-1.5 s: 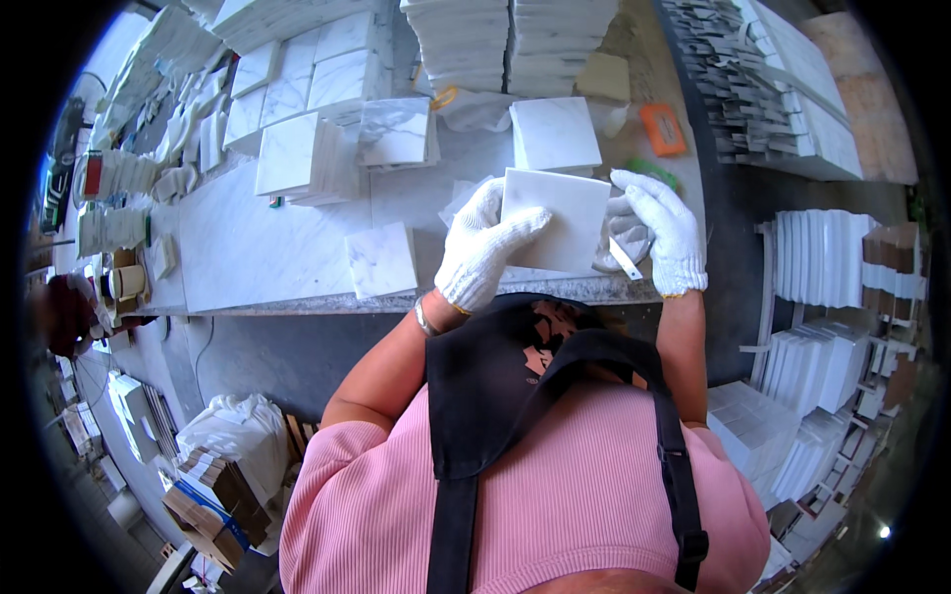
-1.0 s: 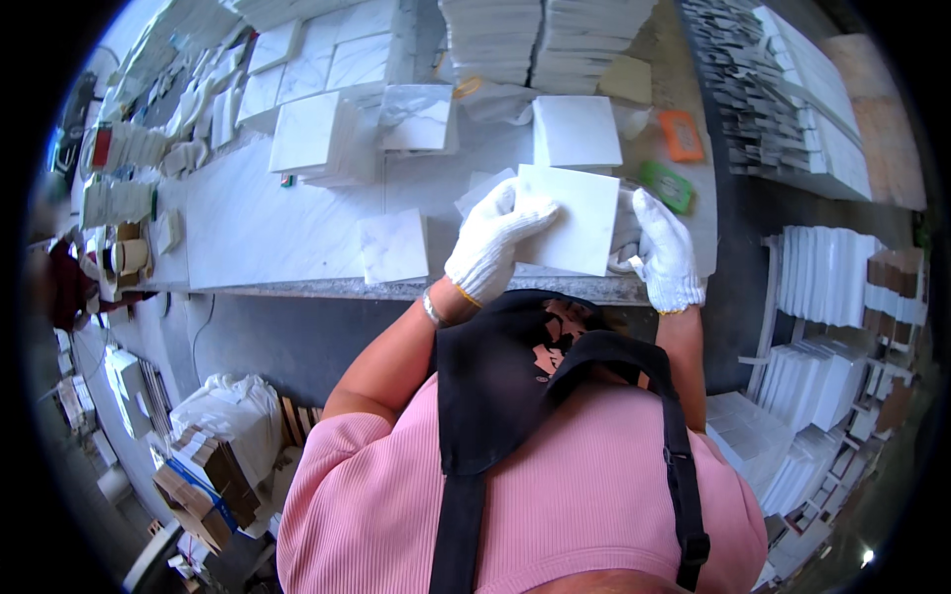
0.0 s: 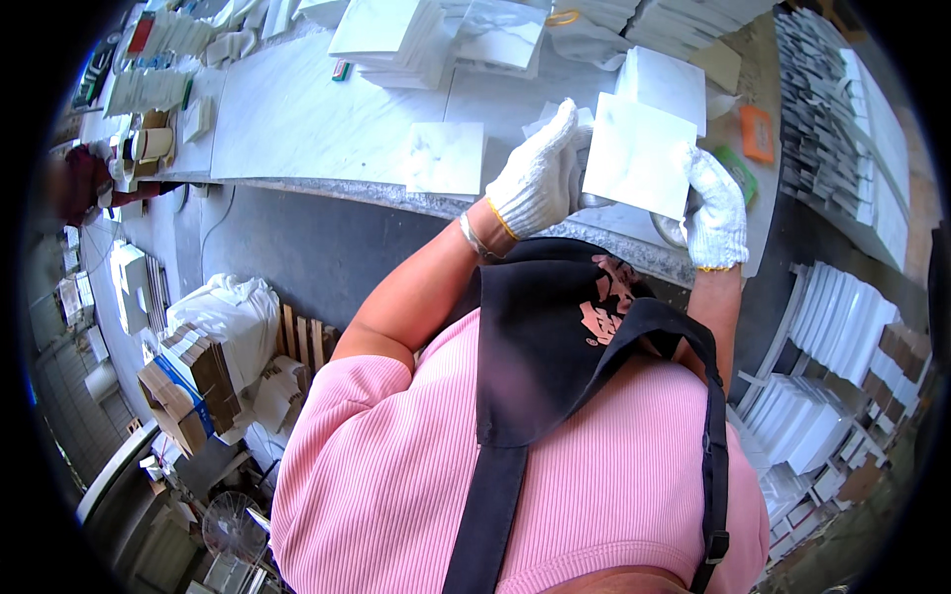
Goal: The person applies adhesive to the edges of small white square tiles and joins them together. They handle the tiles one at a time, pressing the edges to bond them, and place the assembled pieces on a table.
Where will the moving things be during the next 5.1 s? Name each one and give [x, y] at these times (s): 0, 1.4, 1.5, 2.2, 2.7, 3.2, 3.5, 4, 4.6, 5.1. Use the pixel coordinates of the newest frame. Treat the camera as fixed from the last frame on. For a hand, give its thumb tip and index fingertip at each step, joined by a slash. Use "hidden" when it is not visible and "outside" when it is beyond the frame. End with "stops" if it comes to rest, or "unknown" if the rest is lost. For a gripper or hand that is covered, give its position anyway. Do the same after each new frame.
white square marble tile: [640, 156] [522, 44] [447, 25] [372, 16] stops
white knit work glove: [715, 212] [676, 202] [683, 200] [703, 204] [731, 189] [720, 160] [694, 158] [687, 175] [694, 178] [708, 174]
left hand: [566, 97]/[622, 130] [475, 50]/[493, 38] [396, 32]/[413, 17] [308, 4]/[307, 1] [622, 149]/[622, 131] [627, 119]/[615, 82] [641, 120]/[621, 89] [630, 113]/[618, 106] [634, 113]/[616, 85] [647, 89]/[640, 85]
right hand: [690, 156]/[675, 144] [643, 168]/[633, 150] [655, 165]/[641, 148] [683, 164]/[669, 151] [715, 145]/[707, 129] [703, 117]/[708, 109] [670, 120]/[688, 105] [662, 133]/[679, 118] [667, 139]/[684, 121] [707, 124]/[701, 117]

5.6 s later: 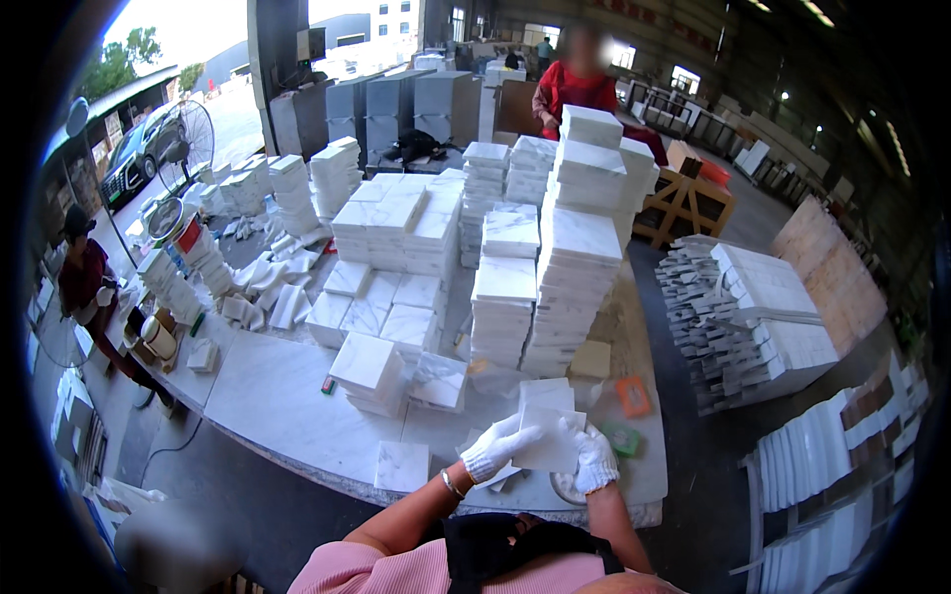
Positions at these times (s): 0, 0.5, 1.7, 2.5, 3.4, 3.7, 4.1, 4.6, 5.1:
white square marble tile: [547, 438] [541, 426] [553, 400] stops
white knit work glove: [594, 459] [588, 470] [600, 429] [584, 457] [568, 459] [497, 485] [452, 480] [439, 507] [443, 474]
left hand: [538, 433]/[544, 422] [525, 420]/[535, 407] [476, 449]/[485, 445] [543, 464]/[536, 453] [525, 469]/[501, 447] [458, 466]/[446, 463] [425, 478]/[406, 458] [395, 486]/[380, 483] [429, 492]/[407, 458]
right hand: [569, 419]/[562, 419] [561, 443]/[554, 443] [576, 402]/[574, 409] [602, 416]/[549, 414] [577, 433]/[526, 434] [526, 450]/[468, 442] [455, 451]/[416, 445] [466, 490]/[409, 475] [418, 458]/[419, 459]

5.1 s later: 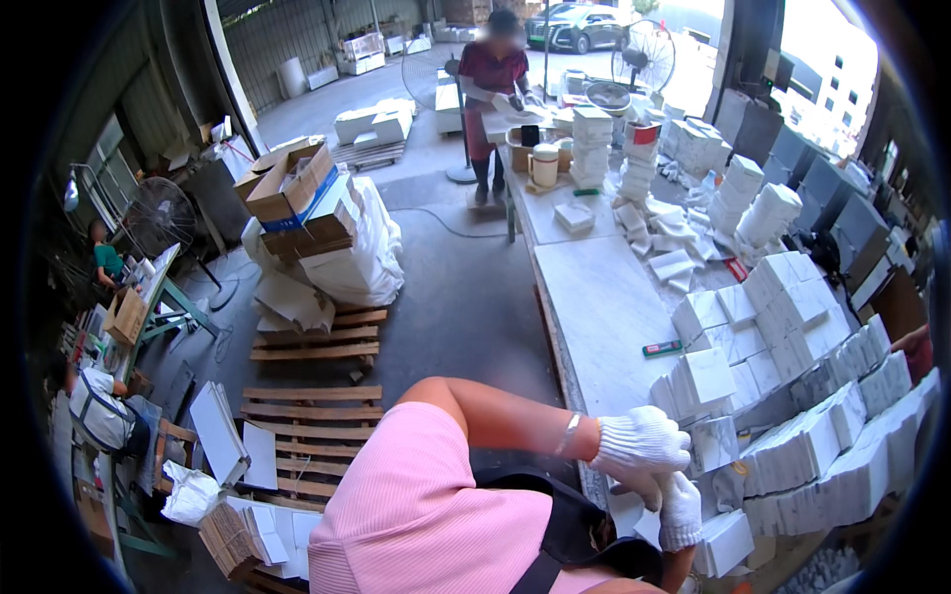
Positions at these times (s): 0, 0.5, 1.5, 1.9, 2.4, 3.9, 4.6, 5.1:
white knit work glove: [676, 505] [672, 504] [654, 477] [622, 353] [651, 397] stops
left hand: [644, 500]/[662, 465] [648, 475]/[667, 447] [654, 445]/[656, 439] [606, 337]/[605, 344] [642, 398]/[646, 349] [645, 437]/[654, 463] [625, 459]/[652, 459] [650, 446]/[682, 460]
right hand: [661, 471]/[652, 470] [662, 472]/[642, 482] [643, 476]/[633, 453] [666, 522]/[664, 499] [686, 477]/[671, 473] [647, 480]/[648, 477] [644, 486]/[646, 481] [664, 485]/[650, 489]

